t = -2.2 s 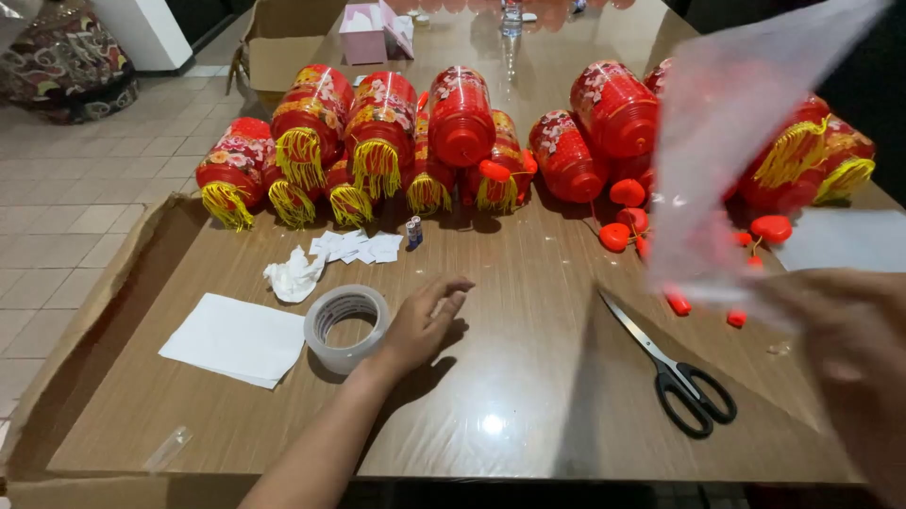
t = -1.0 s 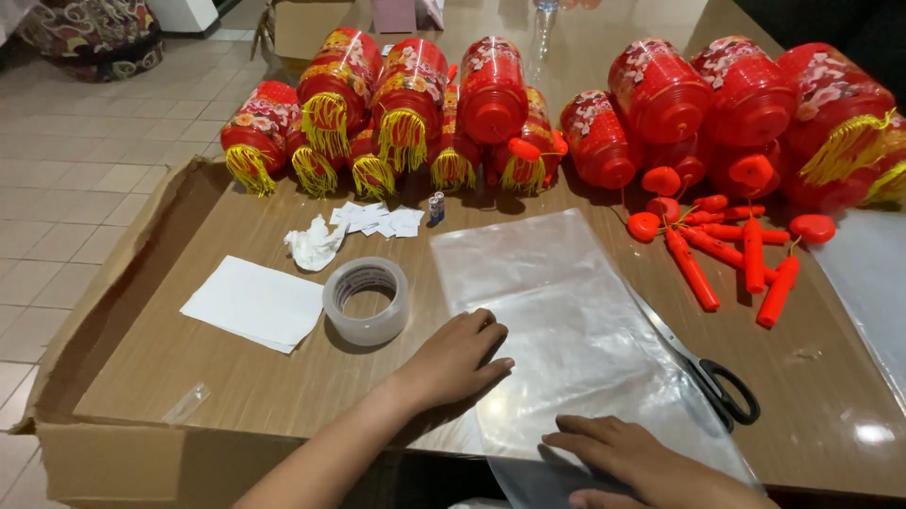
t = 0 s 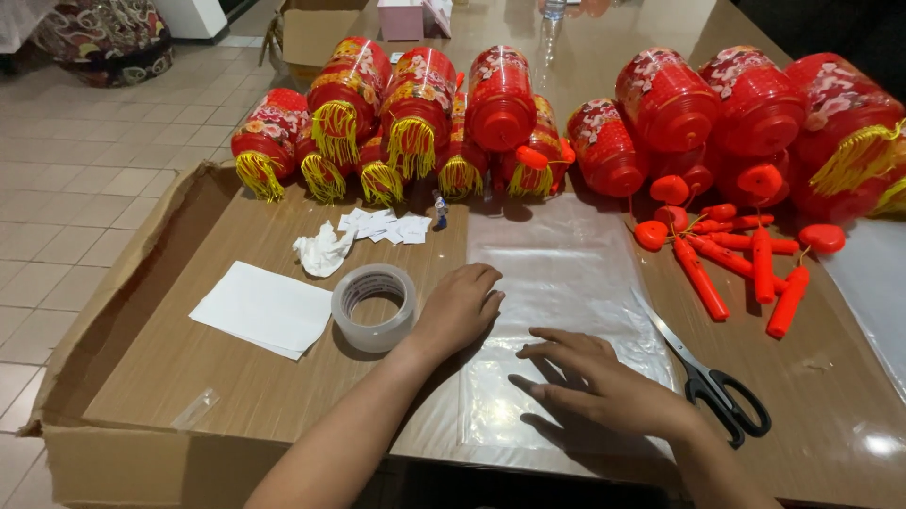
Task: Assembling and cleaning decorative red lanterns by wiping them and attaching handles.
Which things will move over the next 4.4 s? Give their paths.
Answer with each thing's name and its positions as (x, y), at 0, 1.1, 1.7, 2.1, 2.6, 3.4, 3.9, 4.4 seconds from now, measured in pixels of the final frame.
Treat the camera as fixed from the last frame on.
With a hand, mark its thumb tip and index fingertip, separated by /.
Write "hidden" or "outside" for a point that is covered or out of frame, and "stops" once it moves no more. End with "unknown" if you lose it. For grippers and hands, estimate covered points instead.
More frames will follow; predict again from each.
small blue battery: (439, 216) (419, 196) (428, 192) (420, 200) stops
left hand: (501, 294)/(499, 278) (490, 275)/(483, 278) (490, 280)/(489, 279) (492, 281)/(488, 285) (506, 297)/(502, 298) (507, 293)/(504, 285) (450, 261)/(389, 213) (523, 324)/(527, 313)
right hand: (540, 393)/(517, 361) (426, 202)/(418, 193) (417, 203)/(425, 186) (440, 208)/(440, 202) (442, 208)/(442, 195) (437, 209)/(443, 179) (526, 249)/(522, 227) (673, 126)/(728, 85)

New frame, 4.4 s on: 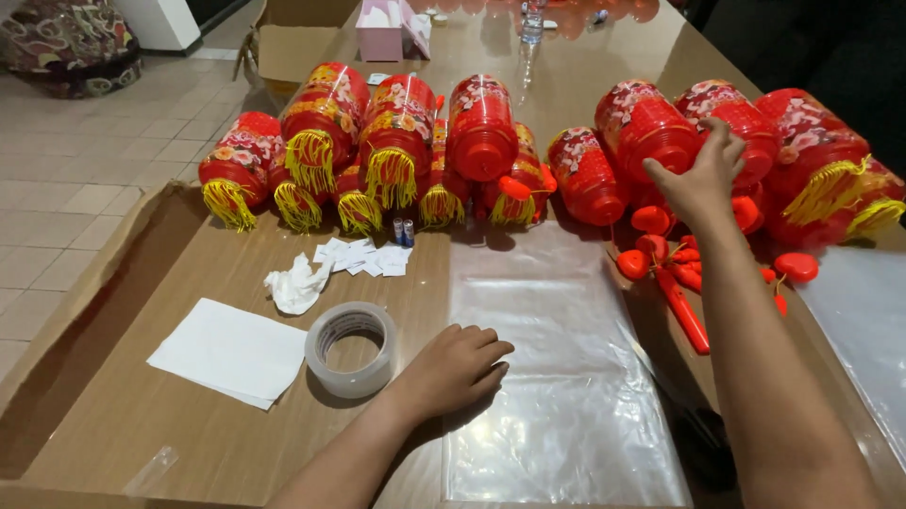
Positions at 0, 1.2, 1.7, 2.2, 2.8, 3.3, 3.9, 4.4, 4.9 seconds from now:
red floral lantern with handle: (644, 130) (692, 54) (754, 61) (832, 70) (554, 268) (491, 306) (495, 307) (500, 306) (508, 311)
left hand: (504, 366)/(508, 353) (505, 368)/(501, 332) (509, 373)/(499, 334) (509, 375)/(498, 338) (500, 364)/(497, 324) (458, 333)/(458, 282) (503, 367)/(507, 302) (508, 372)/(498, 294) (343, 344)/(333, 326)
right hand: (649, 161)/(701, 122) (666, 107)/(755, 46) unknown

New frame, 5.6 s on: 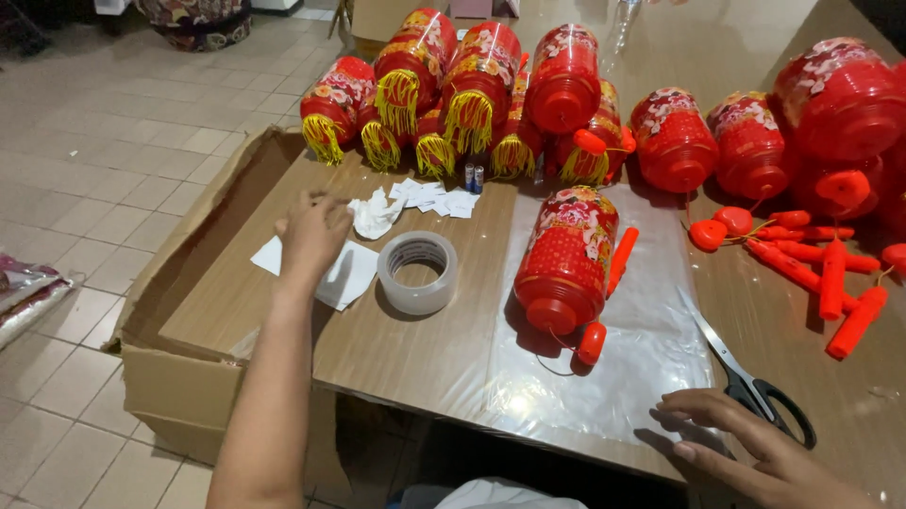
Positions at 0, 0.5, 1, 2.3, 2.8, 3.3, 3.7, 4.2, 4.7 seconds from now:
red floral lantern with handle: (568, 257) (568, 257) (568, 257) (555, 278) (549, 281) (545, 286) (542, 292) (540, 297) (531, 280)
crumpled white tissue: (374, 213) (370, 182) (634, 361) (583, 238) (581, 227) (585, 227) (560, 258) (572, 256) (548, 257)
left hand: (353, 207)/(351, 201) (362, 195)/(364, 193) (629, 362)/(641, 329) (583, 324)/(524, 246) (569, 314)/(512, 248) (533, 300)/(523, 256) (506, 294)/(522, 255) (500, 289)/(519, 257) (541, 319)/(507, 258)
right hand: (682, 442)/(654, 412) (667, 447)/(638, 418) (651, 322)/(610, 290) (583, 247)/(572, 218) (577, 234)/(563, 210) (588, 242)/(572, 215) (570, 277)/(552, 241) (580, 268)/(560, 235) (559, 268)/(548, 225)

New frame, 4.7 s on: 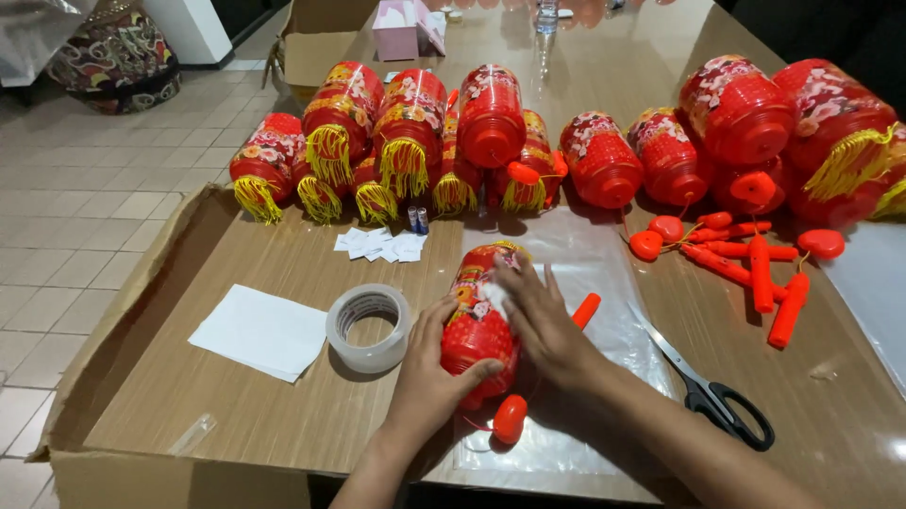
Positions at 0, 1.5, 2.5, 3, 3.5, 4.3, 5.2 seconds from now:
red floral lantern with handle: (484, 318) (490, 305) (501, 307) (500, 307) (493, 292) (498, 299) (496, 301)
crumpled white tissue: (495, 296) (516, 262) (528, 256) (518, 274) (499, 273) (515, 263) (499, 294)
left hand: (498, 360)/(457, 301) (447, 311)/(452, 277) (453, 309)/(466, 284) (445, 311)/(462, 281) (509, 354)/(458, 296) (491, 328)/(456, 284) (471, 307)/(452, 289)
right hand: (507, 305)/(490, 263) (522, 285)/(519, 273) (535, 282)/(530, 269) (530, 298)/(523, 285) (514, 291)/(506, 277) (524, 285)/(517, 272) (512, 318)/(505, 306)

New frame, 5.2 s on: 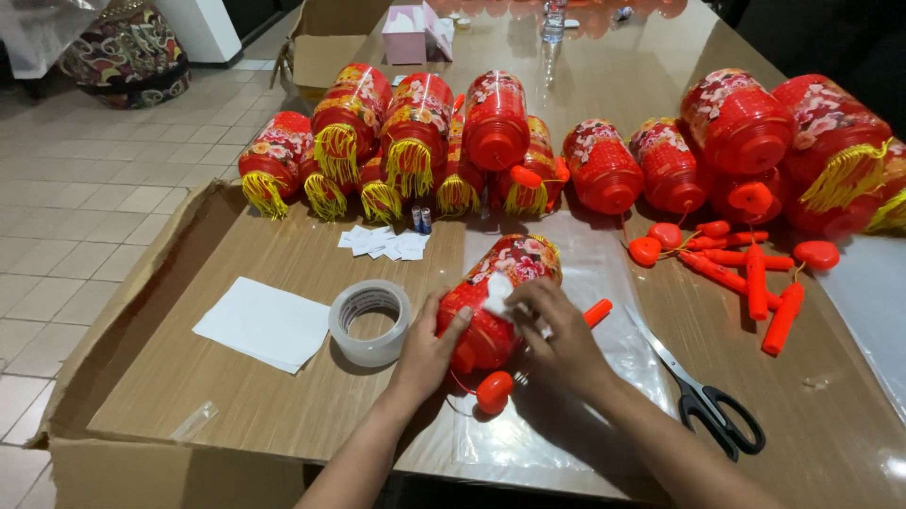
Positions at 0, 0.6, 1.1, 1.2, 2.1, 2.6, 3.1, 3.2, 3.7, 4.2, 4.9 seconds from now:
crumpled white tissue: (500, 294) (533, 267) (492, 318) (504, 306) (525, 295) (521, 313) (524, 301) (547, 283) (559, 275) (518, 315) (555, 281)
left hand: (472, 306)/(454, 289) (468, 299)/(466, 292) (463, 302)/(479, 283) (486, 313)/(477, 287) (449, 289)/(461, 285) (443, 292)/(461, 282) (502, 358)/(473, 291) (499, 352)/(471, 292) (472, 310)/(470, 285) (497, 344)/(480, 287) (489, 332)/(478, 281)
right hand: (512, 318)/(506, 306) (540, 293)/(536, 281) (502, 346)/(495, 335) (516, 327)/(511, 319) (528, 323)/(528, 309) (531, 334)/(531, 328) (537, 324)/(537, 322) (549, 303)/(551, 300) (562, 302)/(561, 295) (527, 334)/(528, 328) (561, 305)/(565, 299)

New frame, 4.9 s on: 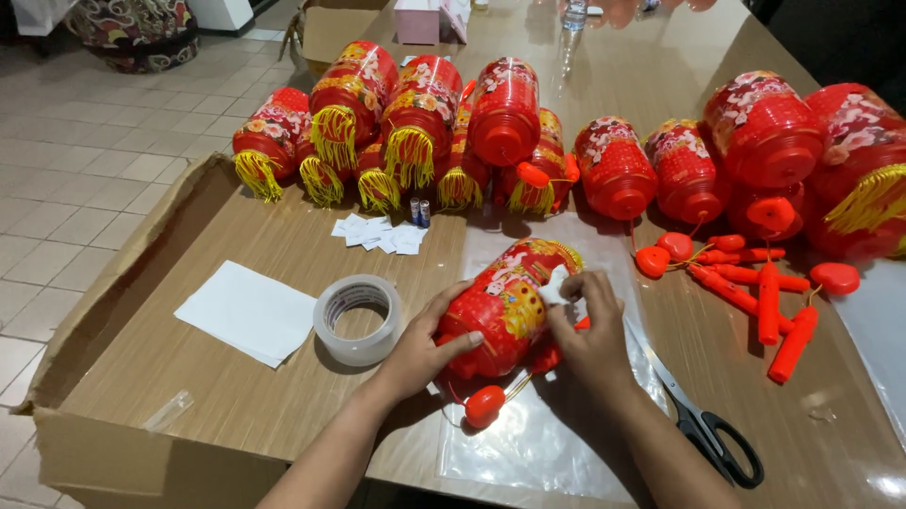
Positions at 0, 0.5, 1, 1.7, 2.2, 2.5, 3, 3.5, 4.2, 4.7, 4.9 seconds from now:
red floral lantern with handle: (507, 308) (501, 301) (507, 306) (520, 316) (538, 317) (540, 320) (548, 252) (514, 248) (540, 279) (502, 252) (497, 255)
crumpled white tissue: (556, 287) (504, 332) (581, 273) (564, 253) (599, 279) (609, 290) (594, 302) (569, 271) (636, 310) (571, 294) (570, 293)
left hand: (482, 338)/(475, 282) (482, 327)/(460, 282) (493, 358)/(467, 282) (488, 383)/(509, 311) (542, 363)/(541, 275) (548, 373)/(568, 279) (542, 308)/(503, 217) (526, 297)/(500, 217) (547, 319)/(541, 254) (519, 293)/(503, 221) (508, 301)/(507, 224)
right hand: (560, 313)/(565, 307) (508, 355)/(510, 344) (579, 294)/(586, 279) (576, 264)/(570, 255) (597, 275)/(595, 275) (604, 275)/(603, 282) (605, 267)/(612, 253) (575, 283)/(579, 275) (619, 267)/(606, 250) (574, 280)/(585, 268) (569, 278)/(577, 266)

